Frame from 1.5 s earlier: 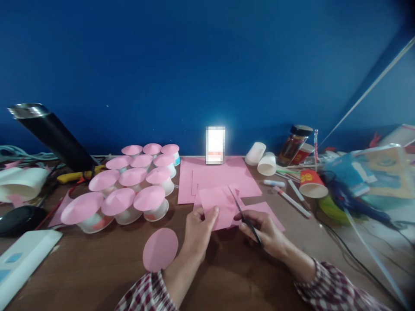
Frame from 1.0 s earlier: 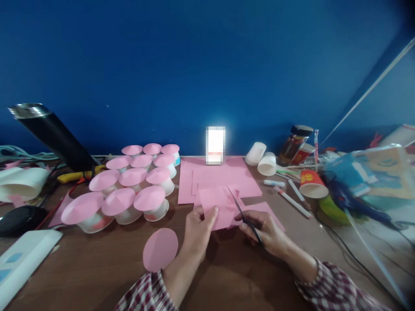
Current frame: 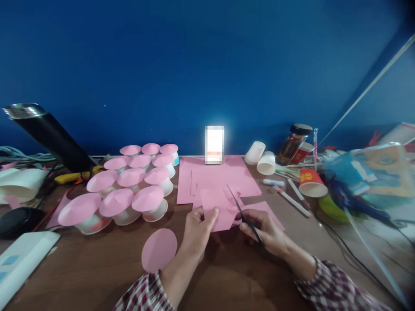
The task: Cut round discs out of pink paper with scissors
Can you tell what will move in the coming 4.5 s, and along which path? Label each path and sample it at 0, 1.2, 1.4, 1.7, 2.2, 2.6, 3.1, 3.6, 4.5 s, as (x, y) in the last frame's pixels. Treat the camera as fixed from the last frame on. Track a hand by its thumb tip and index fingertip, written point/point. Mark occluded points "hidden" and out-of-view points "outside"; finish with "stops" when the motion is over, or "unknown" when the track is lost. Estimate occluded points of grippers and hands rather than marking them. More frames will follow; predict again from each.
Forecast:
black-handled scissors: (243, 216) (244, 212) (255, 201) (258, 200) (259, 202) (255, 203) (260, 193) (251, 211) (242, 210)
small pink paper piece: (219, 208) (219, 207) (219, 207) (221, 206) (227, 217) (232, 220) (223, 208) (215, 201) (215, 199)
left hand: (219, 207)/(221, 213) (218, 208)/(219, 211) (217, 209)/(217, 207) (216, 207)/(214, 200) (226, 217)/(227, 208) (226, 212)/(226, 204) (219, 208)/(219, 203) (213, 201)/(213, 199) (210, 203)/(211, 205)
right hand: (238, 226)/(236, 222) (240, 218)/(237, 216) (253, 204)/(244, 202) (255, 202)/(248, 198) (248, 209)/(246, 196) (245, 210)/(245, 198) (252, 202)/(257, 193) (241, 216)/(240, 200) (240, 216)/(237, 220)

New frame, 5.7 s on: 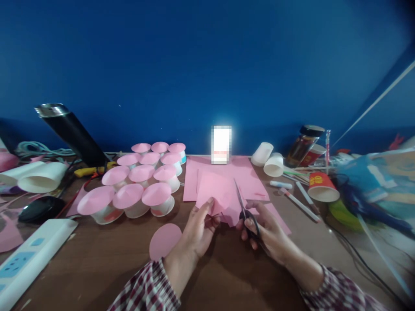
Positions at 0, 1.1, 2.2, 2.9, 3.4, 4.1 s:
right hand: (245, 218)/(245, 207) (242, 220)/(240, 212) (237, 222)/(232, 216) stops

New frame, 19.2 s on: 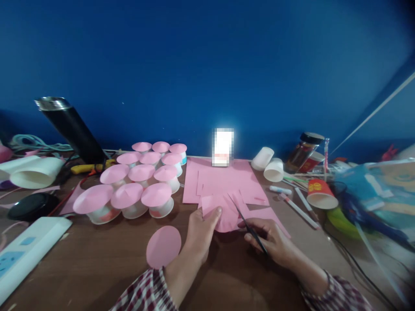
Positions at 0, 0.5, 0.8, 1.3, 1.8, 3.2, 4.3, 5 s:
right hand: (242, 236)/(238, 230) (243, 237)/(238, 230) (242, 237)/(238, 231) (243, 235)/(238, 229) (243, 235)/(238, 230) (243, 237)/(238, 231) (245, 236)/(238, 230) (244, 228)/(240, 223)

